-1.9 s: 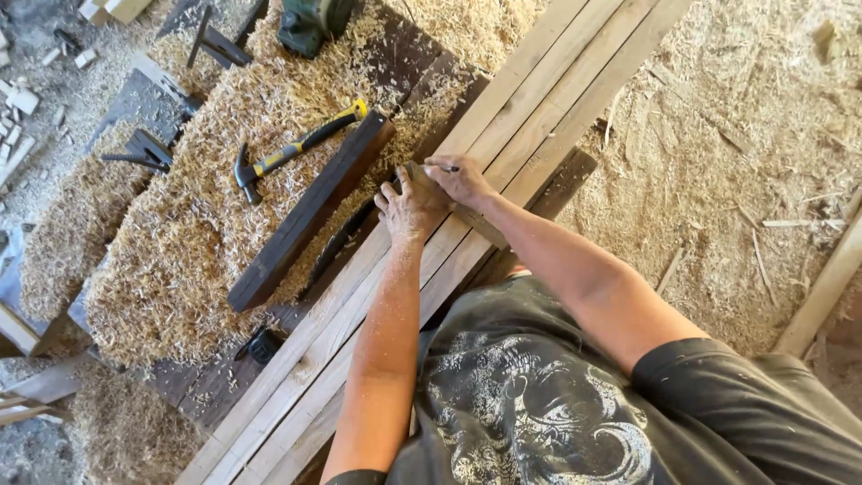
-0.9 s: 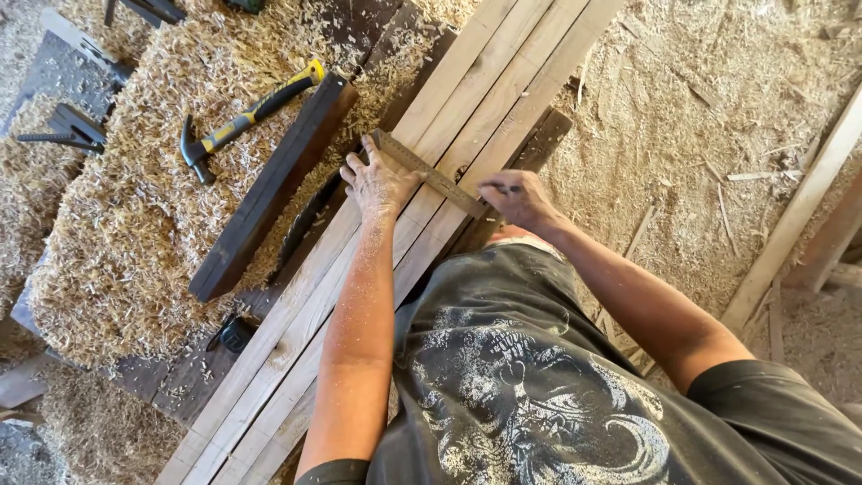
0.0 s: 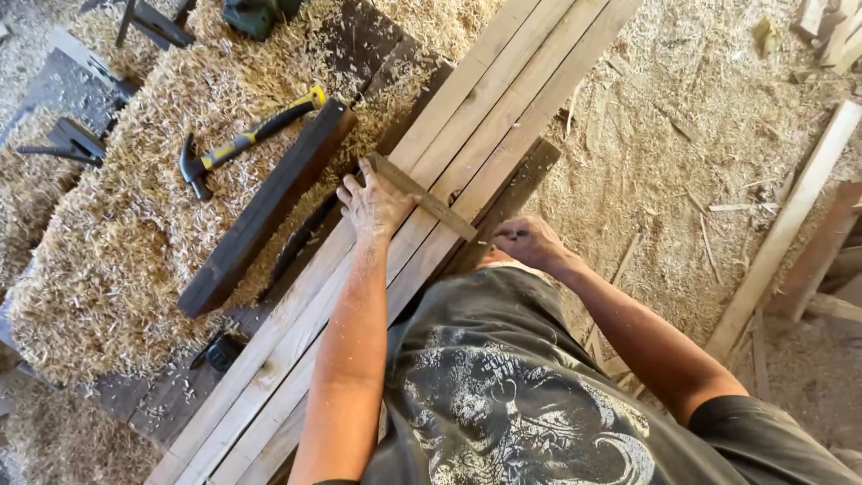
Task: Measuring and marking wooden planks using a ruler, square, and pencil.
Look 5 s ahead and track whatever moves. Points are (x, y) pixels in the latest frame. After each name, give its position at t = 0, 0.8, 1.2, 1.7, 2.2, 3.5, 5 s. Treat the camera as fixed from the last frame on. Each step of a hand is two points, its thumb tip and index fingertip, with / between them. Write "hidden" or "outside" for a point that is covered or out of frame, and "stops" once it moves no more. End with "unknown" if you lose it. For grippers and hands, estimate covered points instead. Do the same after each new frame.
metal try square: (419, 194) (423, 198) (346, 213) (342, 257) (318, 261) (322, 268) (384, 227)
marking pen: (501, 237) (506, 230) (502, 228) (485, 227) (485, 229) (387, 209) (470, 200)
left hand: (419, 200)/(357, 158) (418, 204)/(359, 161) (306, 225)/(303, 230) (304, 282)/(295, 278) (303, 300)/(301, 305) (308, 302)/(310, 310) (337, 212)/(325, 187)
right hand: (489, 236)/(487, 234) (491, 229)/(489, 228) (487, 221)/(480, 220) (467, 229)/(461, 230) (467, 227)/(462, 229) (373, 213)/(371, 208) (458, 196)/(452, 196)

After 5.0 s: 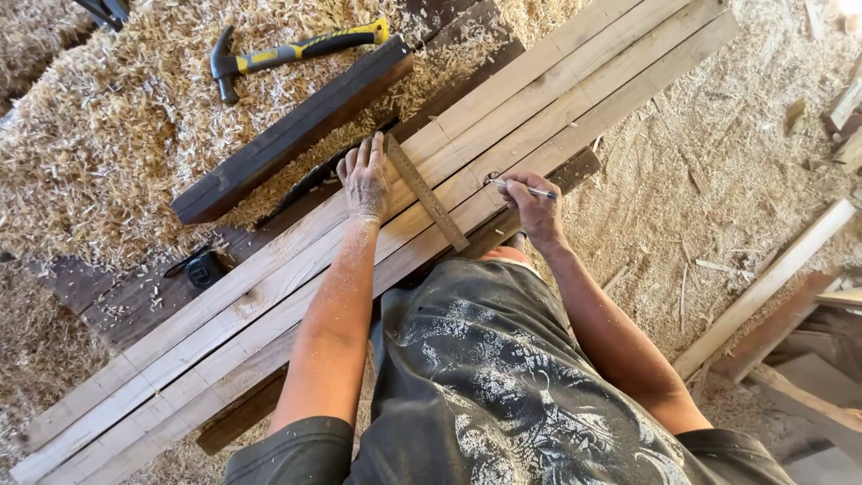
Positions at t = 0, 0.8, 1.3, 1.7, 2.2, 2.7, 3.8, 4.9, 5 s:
metal try square: (424, 191) (427, 189) (423, 191) (424, 187) (429, 186) (429, 184) (431, 276) (369, 289) (369, 288)
marking pen: (524, 189) (494, 185) (418, 145) (458, 190) (492, 234) (482, 211) (591, 151) (438, 165) (446, 155)
left hand: (381, 161)/(377, 132) (385, 158)/(378, 131) (420, 193)/(374, 132) (430, 194)/(376, 128) (430, 197)/(381, 130) (430, 195)/(379, 126) (411, 312)/(410, 312) (383, 318)/(376, 345) (386, 318)/(380, 338)
right hand: (514, 181)/(506, 179) (477, 179)/(470, 180) (405, 141)/(403, 134) (443, 187)/(440, 179) (479, 230)/(474, 223) (465, 211)/(463, 202) (587, 128)/(569, 160) (430, 186)/(426, 184) (436, 178)/(433, 175)

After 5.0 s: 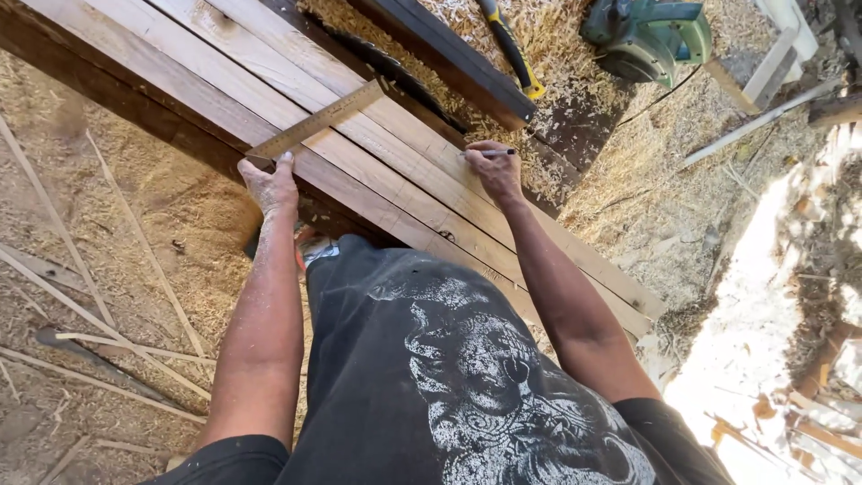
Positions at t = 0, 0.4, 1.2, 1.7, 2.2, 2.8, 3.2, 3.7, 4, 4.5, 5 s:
metal try square: (312, 125) (313, 124) (314, 133) (324, 122) (328, 111) (331, 114) (333, 111) (335, 112) (337, 111) (340, 111) (342, 102)
marking pen: (490, 154) (512, 168) (451, 184) (493, 199) (475, 193) (468, 189) (493, 203) (493, 213) (455, 225) (457, 227) (476, 237)
left hand: (288, 154)/(255, 156) (288, 154)/(248, 156) (289, 158)/(255, 160) (299, 149)/(248, 151) (302, 141)/(256, 141) (305, 139)/(260, 139) (307, 136)/(258, 135) (307, 138)/(261, 137) (308, 136)/(260, 135) (311, 138)/(265, 135) (313, 130)/(266, 125)
right hand: (468, 152)/(466, 149) (492, 167)/(487, 166) (433, 184)/(431, 183) (472, 199)/(472, 195) (453, 188)/(452, 187) (448, 183)/(448, 180) (473, 195)/(469, 192) (473, 204)/(469, 201) (433, 219)/(432, 217) (440, 223)/(437, 220) (459, 230)/(459, 225)

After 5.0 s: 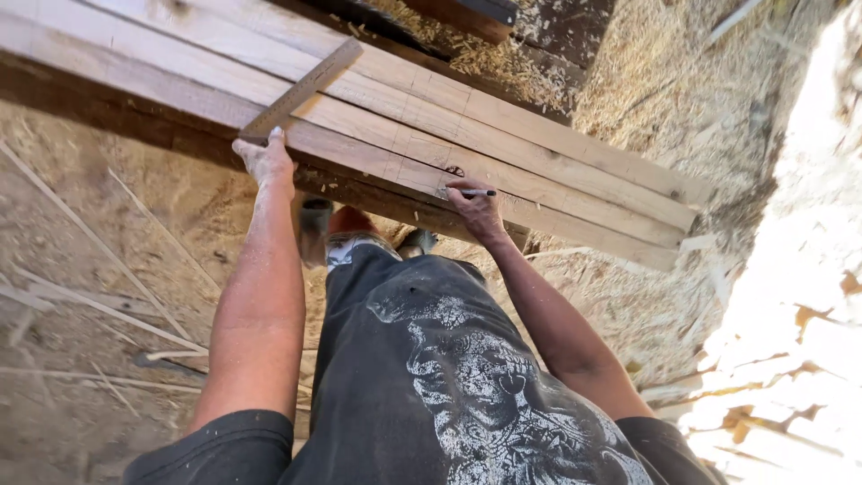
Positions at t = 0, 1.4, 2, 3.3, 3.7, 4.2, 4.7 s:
metal try square: (299, 92) (324, 110) (492, 103) (504, 119) (473, 76) outside outside
marking pen: (470, 191) (513, 239) (601, 214) (553, 155) (593, 176) (620, 197) (596, 297)
left hand: (278, 129)/(234, 138) (281, 117)/(273, 126) (460, 95)/(446, 74) (477, 108)/(455, 86) (436, 72)/(425, 60) outside outside
right hand: (451, 189)/(450, 184) (500, 227)/(496, 224) (586, 198)/(578, 197) (540, 145)/(534, 143) (576, 164)/(570, 162) (610, 179)/(605, 177) (584, 264)/(578, 265)

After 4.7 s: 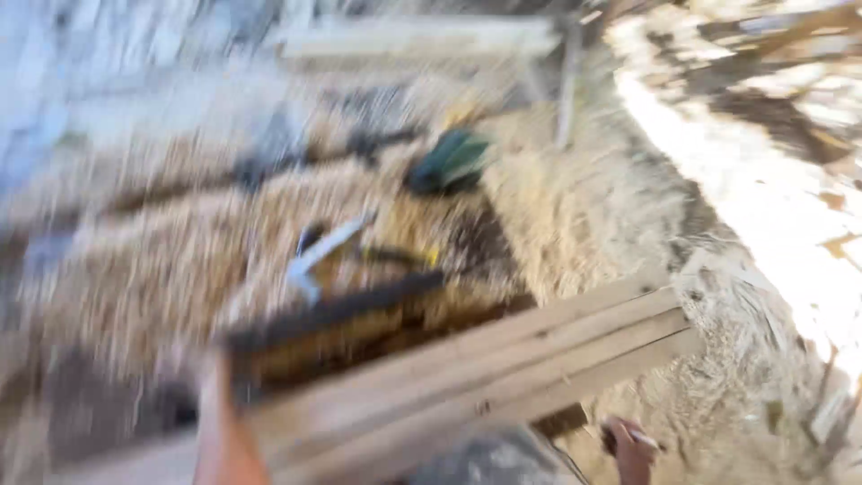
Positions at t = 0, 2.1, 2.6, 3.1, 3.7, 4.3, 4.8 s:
marking pen: (642, 438) (484, 345) (630, 308) (563, 291) (622, 256) (416, 393) (539, 298)
black tape measure: (175, 404) hidden (344, 368) (296, 372) (333, 434) (415, 471) (506, 436)
left hand: (337, 110)/(317, 96) (438, 373)/(434, 363) (362, 374)/(364, 361) (323, 367)/(312, 361) (336, 432)/(333, 427) (412, 449)/(387, 416) outside
right hand: (611, 404)/(606, 406) (474, 365)/(480, 367) (598, 311)/(597, 316) (560, 305)/(560, 301) (617, 275)/(623, 281) (424, 408)/(432, 418) (547, 310)/(540, 327)

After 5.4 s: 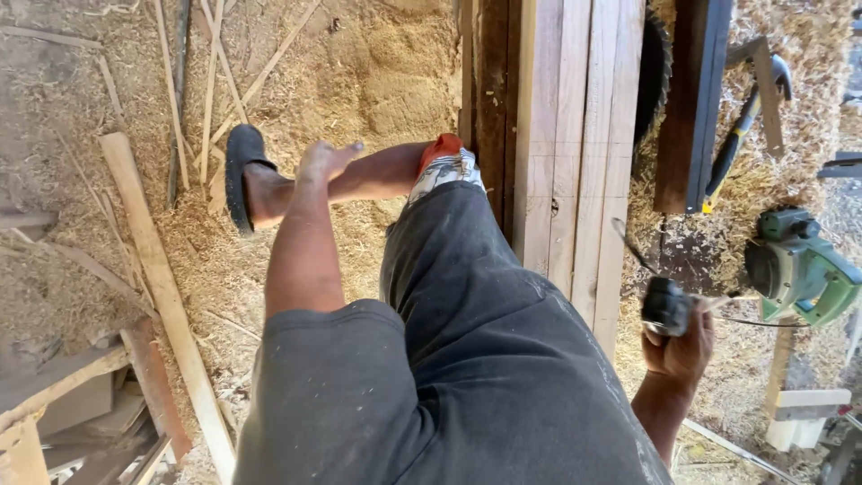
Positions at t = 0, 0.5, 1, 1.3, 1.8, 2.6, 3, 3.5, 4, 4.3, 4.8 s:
marking pen: (718, 302) (683, 297) (674, 295) (670, 296) (663, 291) (693, 301) (686, 325) (678, 350) (671, 371) (660, 351) (651, 350)
black tape measure: (665, 306) (631, 303) (622, 299) (619, 299) (612, 296) (634, 297) (600, 265) (595, 228) (653, 91) (655, 67) (655, 78)
left hand: (361, 143)/(322, 145) (367, 154)/(336, 157) (362, 175)/(344, 176) (364, 185)/(347, 181) (370, 157)/(331, 173) (367, 191)/(344, 161) (579, 173)/(611, 104) (604, 257)/(606, 242) (656, 109)/(652, 99) (658, 87)/(651, 77) (660, 110)/(656, 73)
right hand: (704, 300)/(693, 291) (669, 296)/(658, 295) (661, 294)/(650, 296) (656, 294)/(645, 294) (650, 291)/(638, 293) (673, 299)/(663, 301) (626, 288)/(613, 284) (617, 303)/(609, 298) (659, 359)/(654, 357) (640, 342)/(638, 342) (637, 339)/(638, 338)

